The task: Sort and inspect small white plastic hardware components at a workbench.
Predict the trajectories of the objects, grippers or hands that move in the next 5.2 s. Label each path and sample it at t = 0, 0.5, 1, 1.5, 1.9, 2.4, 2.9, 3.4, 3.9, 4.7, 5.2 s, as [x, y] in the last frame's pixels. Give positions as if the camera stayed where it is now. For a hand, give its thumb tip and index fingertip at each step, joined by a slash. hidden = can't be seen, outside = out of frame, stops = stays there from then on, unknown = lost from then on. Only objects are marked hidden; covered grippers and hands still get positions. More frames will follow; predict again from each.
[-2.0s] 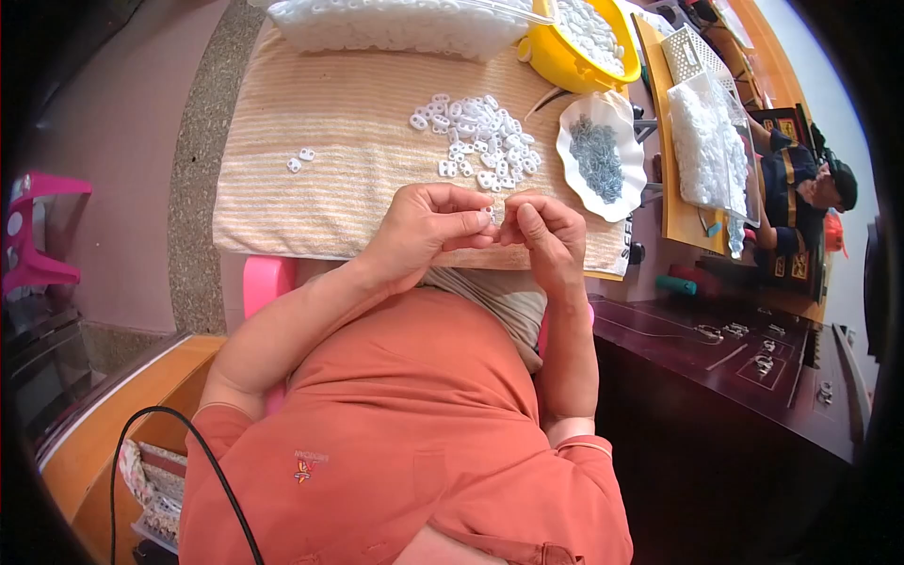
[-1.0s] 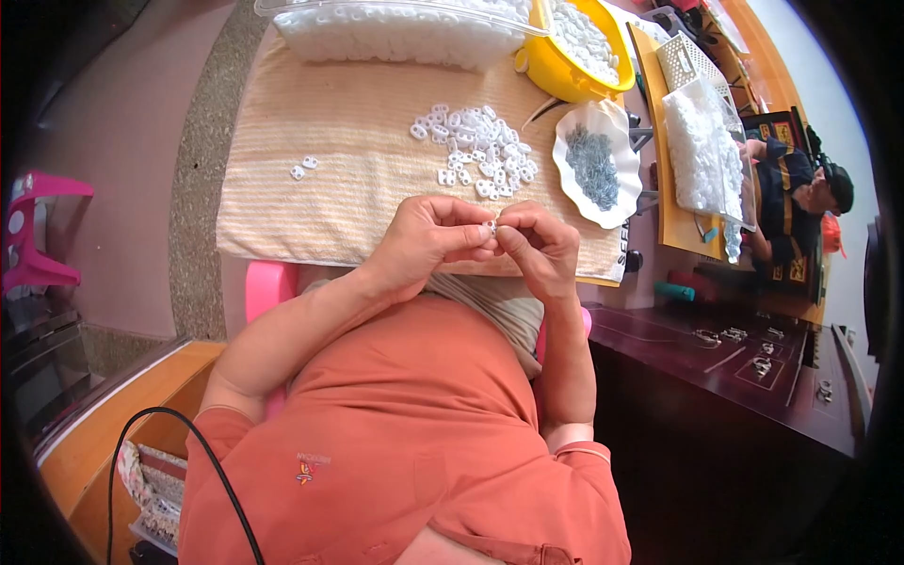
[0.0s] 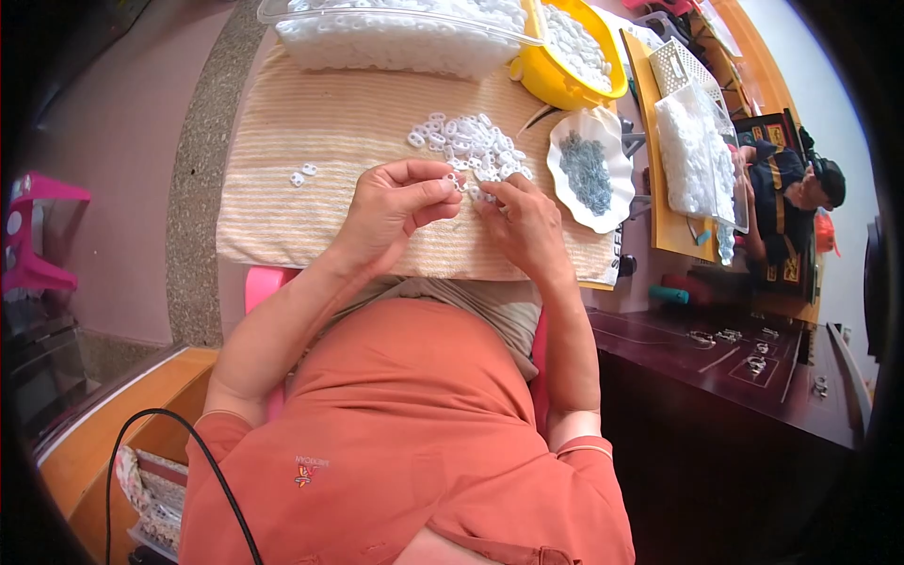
white plastic cord-lock insert: [453, 178] [448, 177] [451, 178] [457, 188] [459, 193] [461, 195] [462, 200] [462, 205] stops
left hand: [443, 181]/[449, 174] [440, 178]/[447, 170] [440, 182]/[446, 173] [447, 190]/[453, 180] [450, 195]/[455, 185] [452, 195]/[457, 186] [454, 199]/[460, 192] [456, 206]/[461, 197] stops
right hand: [487, 204]/[490, 189] [480, 202]/[478, 184] [485, 188]/[484, 179] [473, 207]/[466, 186] [481, 210]/[475, 184] [494, 198]/[485, 184] [483, 211]/[481, 183] [485, 214]/[481, 189] [485, 216]/[481, 188] [483, 218]/[479, 192] [483, 221]/[478, 195]

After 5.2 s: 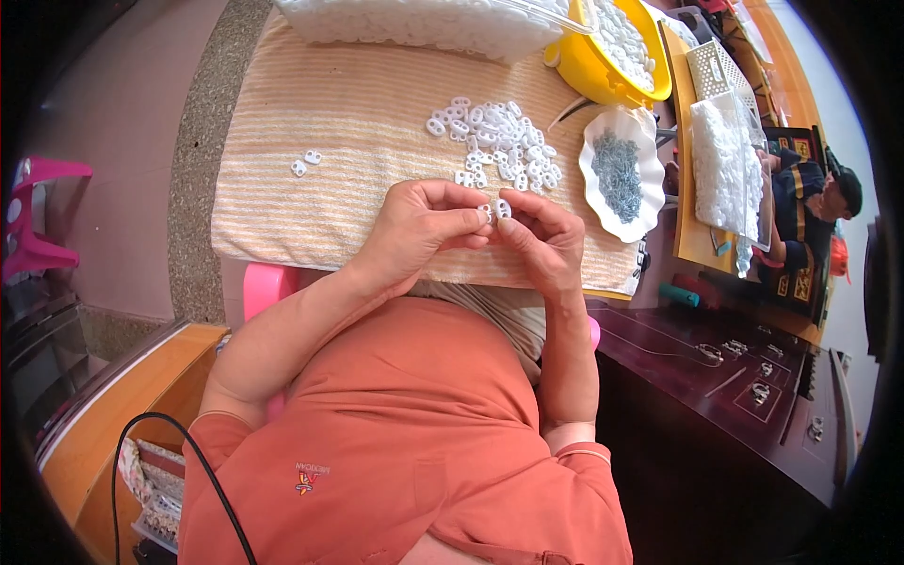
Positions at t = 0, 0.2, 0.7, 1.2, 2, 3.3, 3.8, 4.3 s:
white plastic cord-lock insert: [487, 213] [487, 213] [488, 215] [497, 215] [504, 234] hidden hidden hidden
white oval cord-lock shell: [503, 209] [500, 210] [498, 214] [507, 214] [513, 236] hidden hidden hidden
right hand: [505, 223]/[502, 194] [502, 226]/[500, 196] [502, 229]/[498, 200] [510, 230]/[505, 197] [510, 253]/[511, 218] [618, 103]/[623, 89] [503, 224]/[498, 209] [511, 224]/[512, 216]

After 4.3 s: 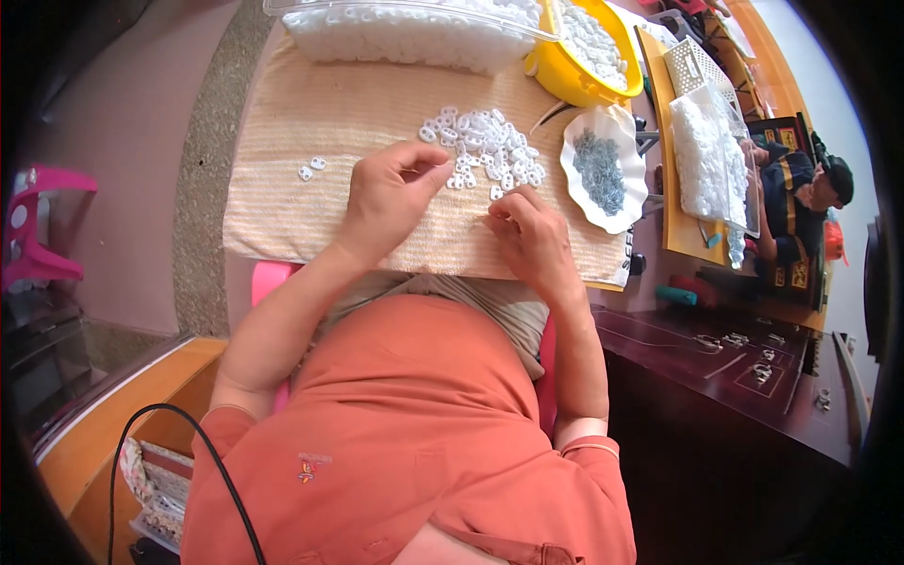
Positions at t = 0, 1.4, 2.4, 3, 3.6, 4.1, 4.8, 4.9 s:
white plastic cord-lock insert: hidden hidden hidden [477, 188] [484, 202] [499, 225] stops
left hand: [446, 166]/[443, 163] [467, 198]/[464, 189] [473, 193]/[480, 182] [473, 196]/[481, 183] [475, 203]/[482, 193] [495, 229]/[503, 223] stops

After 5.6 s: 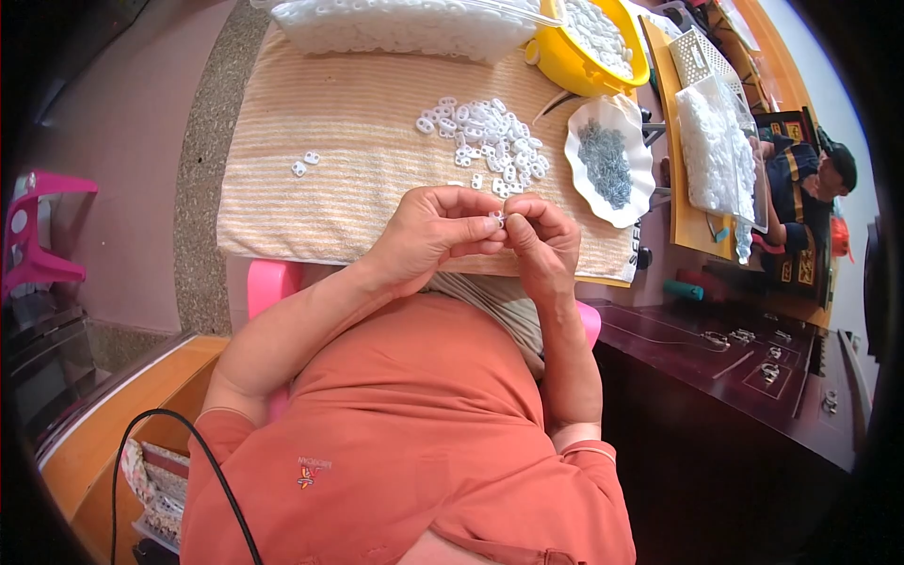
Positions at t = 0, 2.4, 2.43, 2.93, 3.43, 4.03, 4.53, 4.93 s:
white plastic cord-lock insert: [497, 219] [493, 218] [492, 216] [485, 207] stops
left hand: [492, 221]/[500, 210] [487, 222]/[494, 213] [486, 222]/[493, 212] [480, 209]/[486, 202] stops
right hand: [512, 218]/[509, 212] [519, 215]/[516, 210] [523, 211]/[520, 207] [542, 178]/[541, 171] [537, 179]/[541, 175] [538, 187]/[543, 177] [552, 199]/[554, 186] [543, 195]/[547, 184]

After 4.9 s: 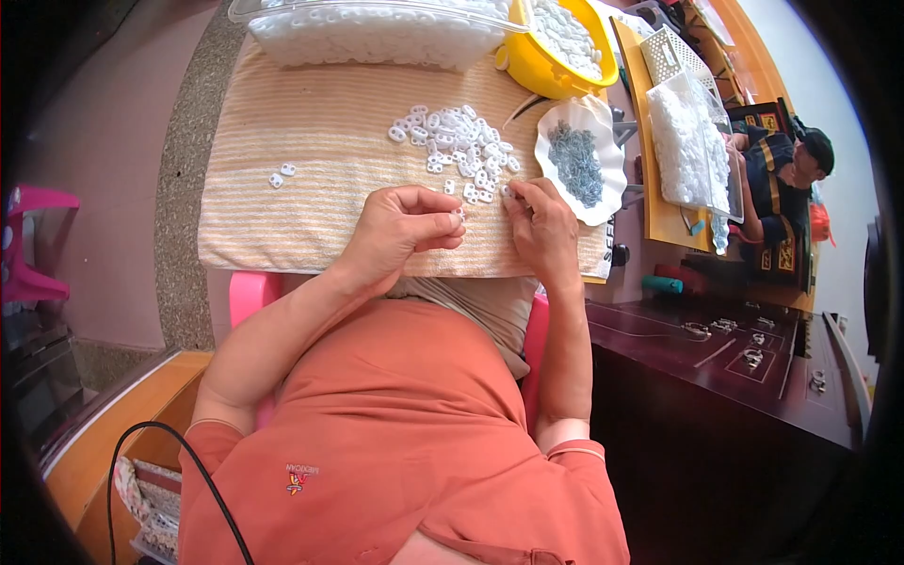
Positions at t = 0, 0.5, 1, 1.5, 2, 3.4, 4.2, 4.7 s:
white oval cord-lock shell: [507, 191] [513, 193] [509, 201] [493, 208] [485, 211] [479, 217] stops
right hand: [516, 198]/[519, 186] [515, 201]/[515, 183] [508, 206]/[507, 189] [495, 211]/[492, 196] [486, 222]/[485, 198] [480, 231]/[479, 203] stops

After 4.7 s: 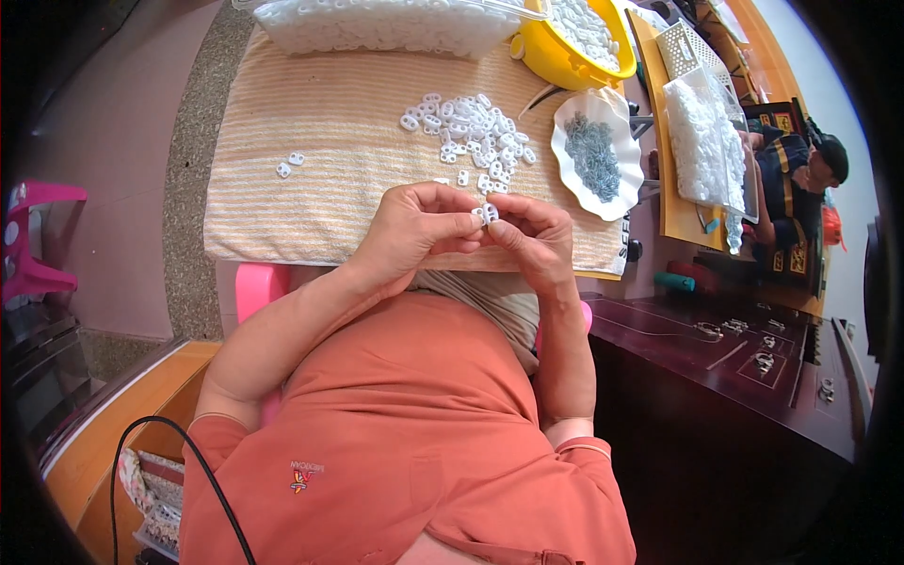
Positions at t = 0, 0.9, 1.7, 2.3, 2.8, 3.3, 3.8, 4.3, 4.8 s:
white plastic cord-lock insert: [479, 215] [481, 218] [482, 225] [484, 231] [489, 235] [488, 237] [514, 214] hidden hidden
white oval cord-lock shell: [489, 213] [490, 218] [490, 224] [490, 231] [493, 235] [492, 237] [518, 213] hidden hidden
left hand: [474, 217]/[476, 206] [477, 222]/[478, 213] [475, 228]/[475, 219] [480, 232]/[474, 231] [487, 241]/[481, 239] [483, 236]/[479, 233] [484, 224]/[480, 226] [472, 205]/[467, 208] [440, 160]/[440, 166]
right hand: [493, 227]/[487, 199] [495, 232]/[487, 206] [497, 239]/[491, 207] [495, 248]/[490, 216] [493, 252]/[488, 221] [491, 252]/[481, 224] [519, 214]/[517, 202] [621, 42]/[626, 35] [554, 146]/[555, 134]

